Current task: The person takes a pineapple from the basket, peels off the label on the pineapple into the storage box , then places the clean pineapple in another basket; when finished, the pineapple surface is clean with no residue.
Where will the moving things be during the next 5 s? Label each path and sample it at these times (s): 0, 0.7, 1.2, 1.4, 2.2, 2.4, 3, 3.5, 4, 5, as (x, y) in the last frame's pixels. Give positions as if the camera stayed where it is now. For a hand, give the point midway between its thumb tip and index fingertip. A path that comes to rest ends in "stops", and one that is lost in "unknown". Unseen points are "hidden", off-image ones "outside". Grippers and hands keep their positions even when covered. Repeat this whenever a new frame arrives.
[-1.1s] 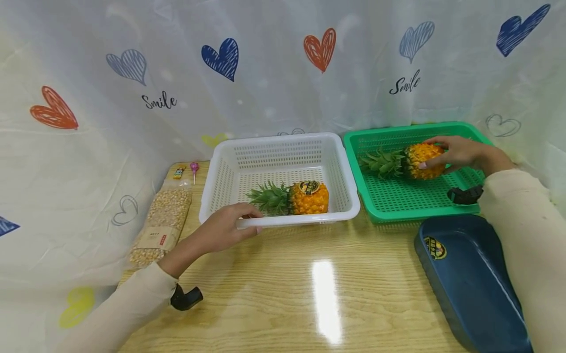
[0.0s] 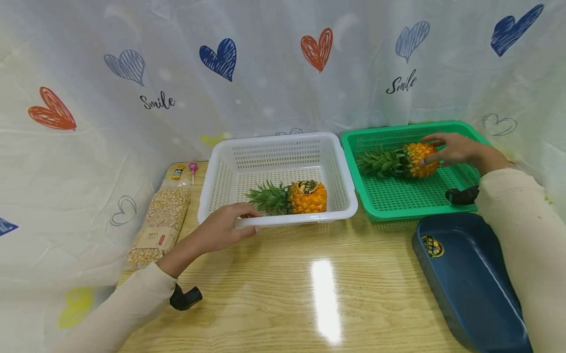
left hand: (260, 224) (258, 224) (238, 212) (227, 206) (216, 201) stops
right hand: (420, 151) (428, 136) (405, 135) (390, 139) (320, 166) (312, 169) (296, 180) (292, 192) stops

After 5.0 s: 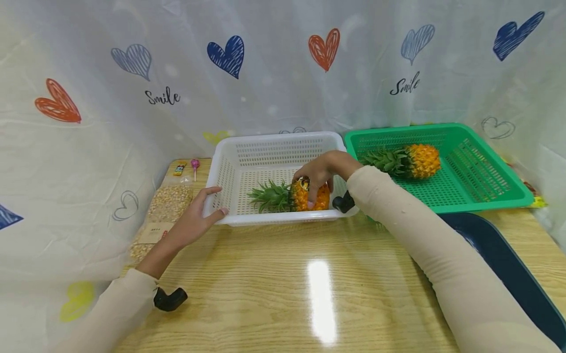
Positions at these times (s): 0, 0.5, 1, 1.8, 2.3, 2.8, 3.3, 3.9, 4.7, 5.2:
larger pineapple: (299, 197) (299, 197) (302, 192) (301, 186) (305, 178) (314, 174) (320, 183) (330, 205) (331, 258) (329, 268)
round black and yellow label: (304, 182) (304, 182) (310, 177) (311, 171) (320, 165) (332, 162) (342, 172) (355, 195) (356, 249) (350, 259)
right hand: (297, 194) (298, 194) (300, 187) (298, 181) (303, 173) (314, 169) (322, 178) (333, 201) (334, 256) (332, 264)

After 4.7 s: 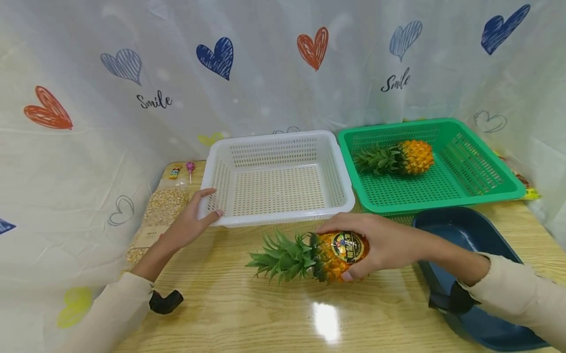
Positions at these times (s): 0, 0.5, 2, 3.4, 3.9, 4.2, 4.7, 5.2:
round black and yellow label: (348, 246) (344, 256) (337, 249) stops
left hand: (216, 198) (216, 198) (211, 196) (308, 250) (310, 256) stops
right hand: (328, 254) (327, 262) (324, 254) (324, 254) (325, 251) (330, 247) (337, 246) (337, 245)

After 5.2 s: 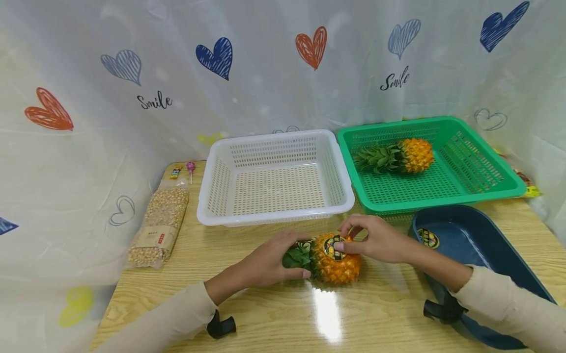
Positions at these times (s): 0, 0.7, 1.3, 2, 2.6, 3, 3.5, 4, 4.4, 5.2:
round black and yellow label: (335, 247) (334, 246) (334, 246) (340, 233) (367, 225) (391, 222) (414, 226) (436, 239) (444, 250) (445, 264)
right hand: (336, 243) (338, 245) (339, 244) (346, 238) (373, 226) (395, 219) (418, 222) (435, 230) (442, 241) (444, 258)

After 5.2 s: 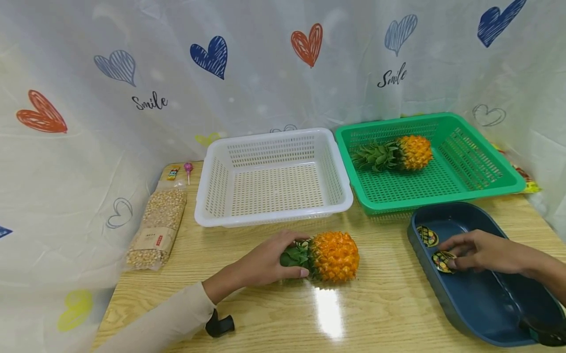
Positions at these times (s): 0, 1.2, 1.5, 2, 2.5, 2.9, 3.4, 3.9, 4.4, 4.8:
larger pineapple: (321, 257) (321, 258) (321, 257) (320, 257) (321, 257) (321, 258) (320, 257) (320, 258) (323, 258) (339, 251)
left hand: (308, 254) (309, 253) (308, 253) (308, 254) (309, 253) (308, 254) (308, 255) (307, 255) (303, 254) (289, 240)
right hand: (444, 255) (406, 234) (373, 231) (337, 236) (319, 249) (319, 254) (318, 255) (318, 254) (325, 254) (341, 248)

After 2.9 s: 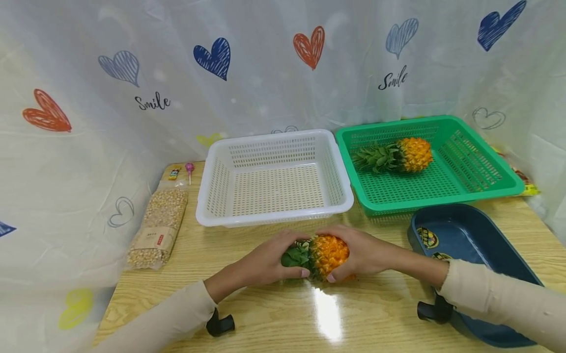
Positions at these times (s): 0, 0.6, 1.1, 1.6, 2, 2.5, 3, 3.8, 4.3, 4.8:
larger pineapple: (321, 258) (321, 258) (320, 258) (324, 258) (340, 251) (367, 240) (384, 217) (413, 189) (419, 175) (427, 167)
left hand: (309, 255) (309, 255) (308, 255) (304, 255) (290, 240) (279, 222) (274, 208) (272, 210) (272, 218) (271, 220)
right hand: (319, 255) (319, 255) (319, 255) (326, 255) (341, 248) (370, 234) (388, 212) (414, 181) (422, 167) (429, 157)

